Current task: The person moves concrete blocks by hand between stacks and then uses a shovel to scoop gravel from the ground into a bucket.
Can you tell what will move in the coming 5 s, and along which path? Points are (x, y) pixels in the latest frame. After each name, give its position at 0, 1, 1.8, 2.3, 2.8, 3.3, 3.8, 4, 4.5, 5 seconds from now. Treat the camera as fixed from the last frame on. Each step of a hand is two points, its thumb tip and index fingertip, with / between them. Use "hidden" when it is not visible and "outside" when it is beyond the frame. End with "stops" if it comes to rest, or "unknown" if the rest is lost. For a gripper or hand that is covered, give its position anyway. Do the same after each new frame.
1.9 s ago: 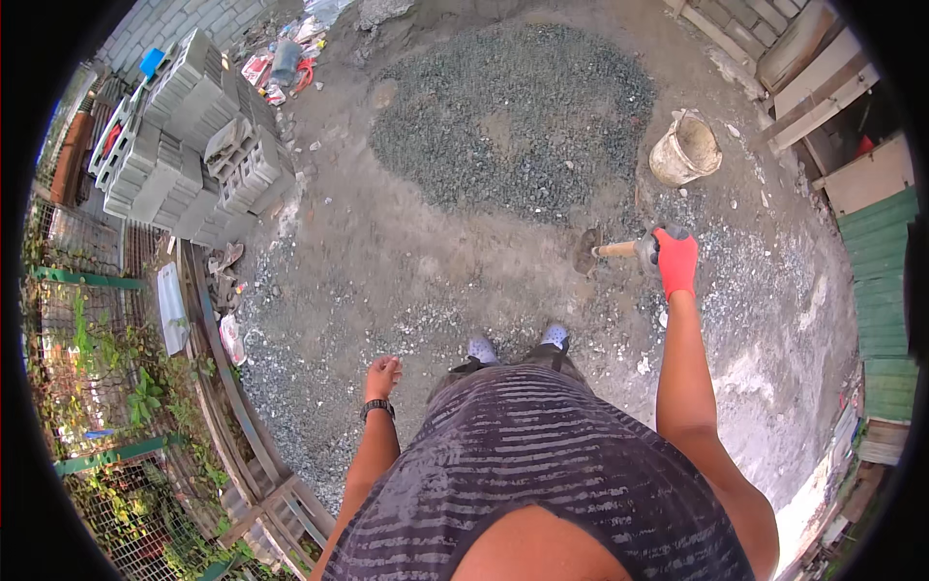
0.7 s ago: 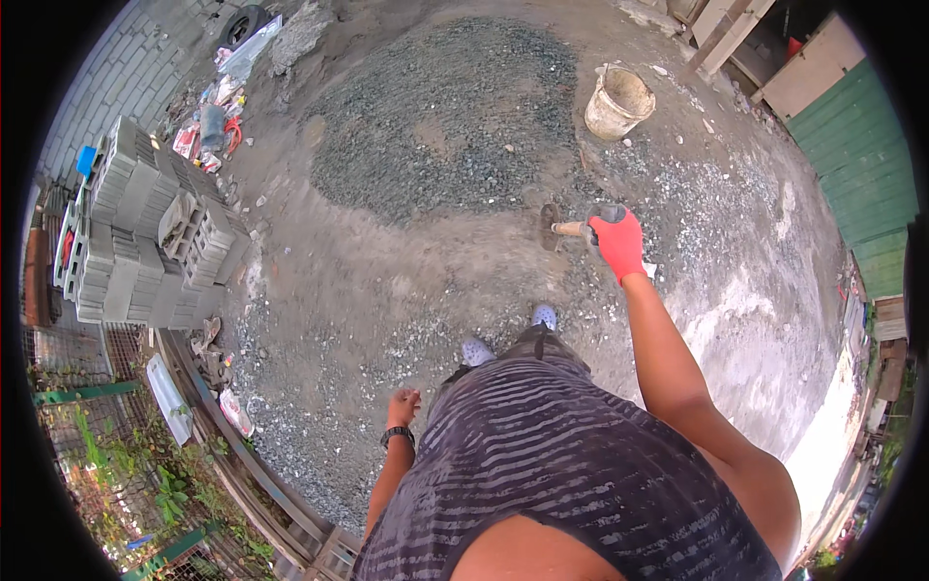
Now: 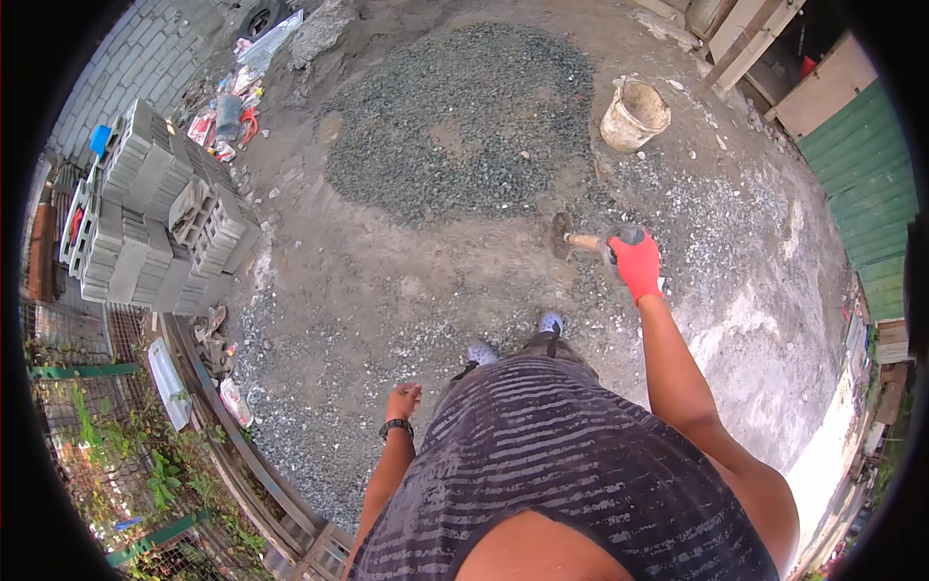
wooden-handled shovel with D-grip: (579, 241) (573, 234) (593, 180) (575, 144) (573, 138) (581, 132) (576, 140) (598, 111) (656, 124) (665, 168)
dirty white plastic bucket: (634, 115) (634, 115) (634, 115) (634, 115) (634, 115) (640, 122) (639, 114) (640, 106) (622, 106) (664, 60)
left hand: (420, 385)/(418, 387) (531, 260)/(499, 237) (540, 130)/(516, 130) (509, 87)/(495, 95) (516, 98)/(492, 106) (563, 83)/(544, 103) (557, 112)/(538, 119) (591, 99)/(577, 110) (671, 131)/(648, 138) (667, 182)/(642, 194)
right hand: (612, 239)/(623, 234) (601, 275)/(602, 256) (723, 273)/(724, 276) (692, 218)/(697, 212) (659, 131)/(665, 120) (627, 137)/(631, 130) (637, 121)/(638, 120) (650, 96)/(648, 96) (652, 61)/(653, 67) (688, 40)/(679, 44)

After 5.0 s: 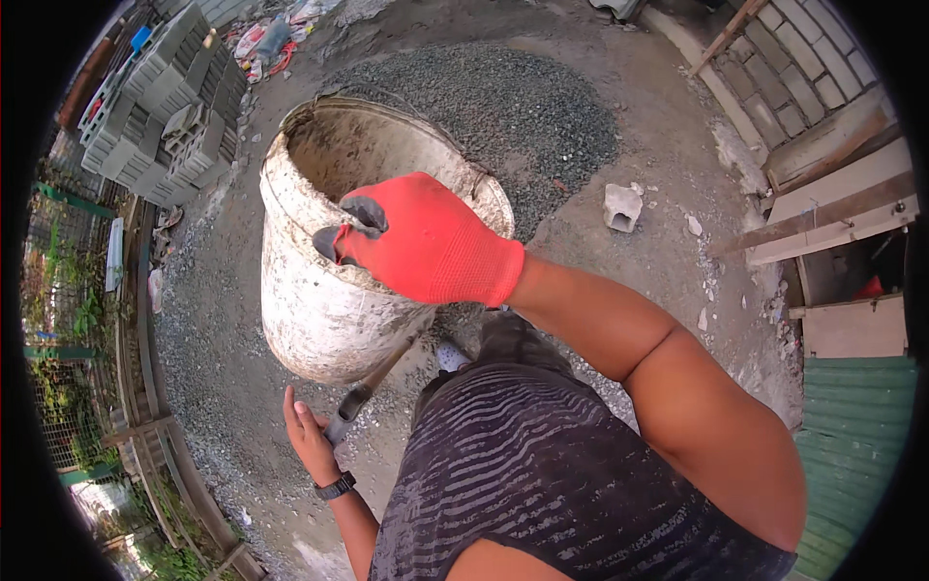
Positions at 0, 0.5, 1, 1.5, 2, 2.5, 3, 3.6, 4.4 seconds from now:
wooden-handled shovel with D-grip: (380, 373) (395, 367) (359, 402) (376, 293) (394, 227) (412, 215) (405, 226) (395, 235) (361, 339)
dirty white plastic bucket: (366, 247) (346, 273) (361, 269) (507, 197) (605, 250) (613, 283) (624, 178) (609, 238) (599, 319)
left hand: (300, 401)/(293, 387) (298, 418)/(311, 423) (311, 405)/(297, 394) (286, 337)/(276, 330) (290, 228)/(288, 231) (311, 206)/(308, 213) (304, 219)/(301, 225) (310, 223)/(311, 228) (337, 371)/(329, 365)
right hand: (337, 242)/(363, 235) (297, 270)/(322, 250) (359, 257)/(363, 201) (508, 200)/(506, 174) (599, 252)/(598, 238) (611, 228)/(628, 247) (621, 125)/(642, 141) (626, 216)/(635, 223) (614, 319)/(620, 330)

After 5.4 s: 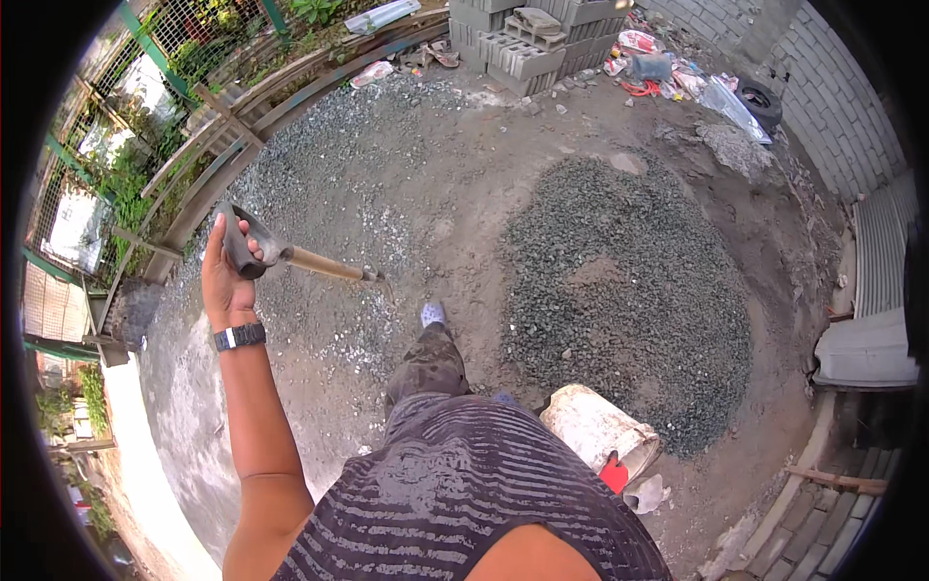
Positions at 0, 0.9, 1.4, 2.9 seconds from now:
wooden-handled shovel with D-grip: (328, 266) (313, 69) (393, 4) outside
dirty white plastic bucket: (599, 433) (548, 274) (537, 168) (512, 15)
left hand: (216, 218)/(234, 216) (283, 40)/(290, 42) outside outside
right hand: (614, 452)/(610, 465) (573, 279)/(572, 304) (546, 170)/(551, 188) (533, 6)/(534, 15)

